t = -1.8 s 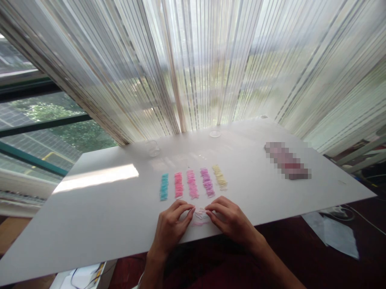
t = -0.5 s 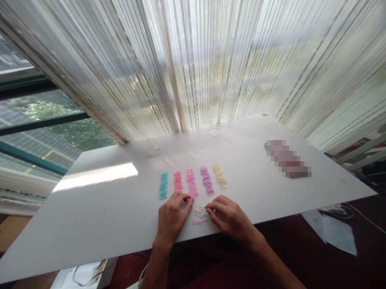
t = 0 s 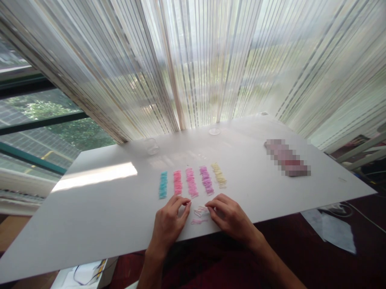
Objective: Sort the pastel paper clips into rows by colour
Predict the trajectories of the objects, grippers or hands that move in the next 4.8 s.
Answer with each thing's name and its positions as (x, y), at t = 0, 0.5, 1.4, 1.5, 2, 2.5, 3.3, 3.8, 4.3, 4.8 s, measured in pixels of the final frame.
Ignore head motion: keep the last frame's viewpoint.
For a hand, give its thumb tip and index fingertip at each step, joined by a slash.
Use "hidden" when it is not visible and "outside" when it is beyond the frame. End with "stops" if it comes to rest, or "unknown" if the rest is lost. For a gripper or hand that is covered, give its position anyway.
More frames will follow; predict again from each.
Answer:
pink paper clip: (195, 223) (195, 223) (196, 216) (199, 214) (201, 213) (193, 198) (193, 197) (192, 197) hidden hidden
left hand: (188, 204)/(190, 204) (191, 223)/(193, 224) (192, 216)/(194, 217) (195, 216)/(197, 217) (196, 217)/(198, 215) (187, 200)/(189, 199) (188, 197)/(190, 197) (187, 199)/(188, 197) (191, 214)/(194, 211) (193, 212)/(196, 210)
right hand: (210, 208)/(205, 209) (210, 214)/(209, 218) (206, 218)/(205, 215) (205, 218)/(204, 215) (207, 214)/(205, 215) (208, 208)/(206, 209) (209, 207)/(207, 210) (209, 207)/(207, 211) (209, 210)/(206, 212) (210, 207)/(205, 208)

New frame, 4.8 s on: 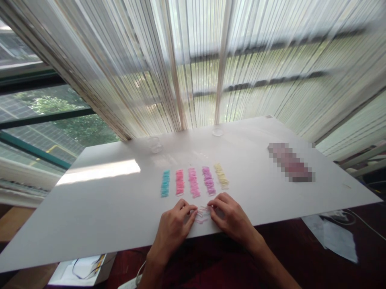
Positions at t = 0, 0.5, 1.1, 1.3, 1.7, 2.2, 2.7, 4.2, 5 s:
yellow paper clip: hidden hidden (207, 204) (209, 202) (225, 187) (226, 185) hidden hidden hidden
left hand: (195, 211)/(197, 210) (198, 205)/(201, 205) (199, 205)/(201, 206) (199, 205)/(200, 204) (189, 210)/(192, 210) (190, 211)/(194, 209) (196, 211)/(199, 212) (198, 213)/(202, 211) (203, 213)/(205, 213)
right hand: (212, 207)/(207, 208) (211, 209)/(207, 209) (211, 206)/(207, 208) (214, 204)/(211, 206) (232, 187)/(228, 189) (233, 185)/(228, 184) (213, 210)/(208, 209) (207, 211)/(204, 213) (212, 210)/(210, 213)

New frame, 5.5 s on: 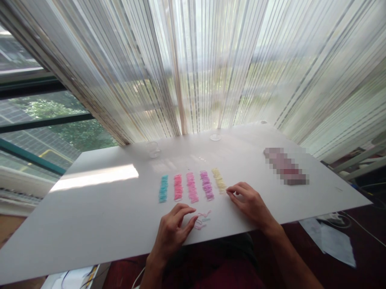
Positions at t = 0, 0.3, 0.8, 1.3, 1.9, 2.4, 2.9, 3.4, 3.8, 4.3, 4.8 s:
pink paper clip: hidden hidden hidden hidden (200, 219) (193, 213) (195, 215) (194, 205) (186, 205) (180, 202) (194, 201)
left hand: (195, 217)/(196, 213) (194, 217)/(195, 213) (191, 216)/(194, 212) (192, 228)/(197, 218) (198, 220)/(200, 217) (191, 214)/(192, 216) (191, 217)/(192, 219) (190, 207)/(191, 208) (182, 208)/(183, 208) (177, 205)/(178, 204) (189, 202)/(191, 201)
right hand: (229, 193)/(226, 194) (228, 189)/(225, 191) (230, 188)/(226, 186) (211, 212)/(208, 214) (208, 212)/(206, 216) (205, 214)/(201, 211) (200, 214)/(198, 216) (208, 209)/(205, 211) stops

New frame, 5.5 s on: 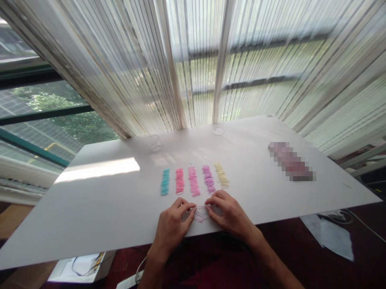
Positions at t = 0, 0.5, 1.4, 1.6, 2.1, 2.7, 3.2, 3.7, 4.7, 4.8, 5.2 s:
coral pink paper clip: (198, 207) (200, 207) (179, 193) (179, 193) (179, 194) hidden hidden hidden hidden hidden hidden
pink paper clip: hidden hidden (197, 220) (197, 220) (197, 220) (197, 220) (199, 220) (196, 220) (195, 212) (190, 206) (179, 193)
left hand: (194, 209)/(196, 207) (196, 209)/(199, 207) (174, 196)/(176, 195) (174, 196)/(176, 194) (174, 195)/(175, 194) (184, 212)/(187, 208) (194, 220)/(197, 222) (190, 220)/(194, 222) (189, 212)/(192, 211) (184, 207)/(187, 206) (174, 196)/(175, 195)
right hand: (208, 207)/(205, 207) (207, 205)/(206, 208) (209, 203)/(205, 206) (209, 204)/(205, 207) (209, 204)/(205, 206) (212, 202)/(210, 205) (212, 215)/(208, 216) (203, 222)/(200, 222) (202, 210)/(198, 211) (202, 209)/(198, 209) (203, 207)/(200, 209)

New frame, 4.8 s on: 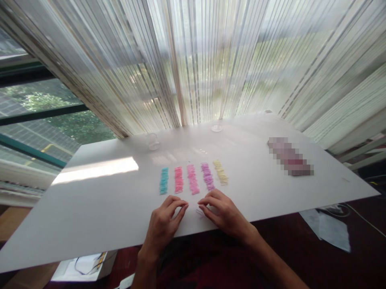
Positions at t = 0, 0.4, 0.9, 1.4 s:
pink paper clip: (190, 204) (179, 192) (187, 195) (196, 196)
left hand: (184, 205)/(186, 205) (173, 195)/(174, 194) (181, 197)/(183, 196) (191, 198)/(192, 198)
right hand: (202, 206)/(198, 207) (203, 205)/(200, 207) (205, 202)/(202, 206) (207, 199)/(204, 203)

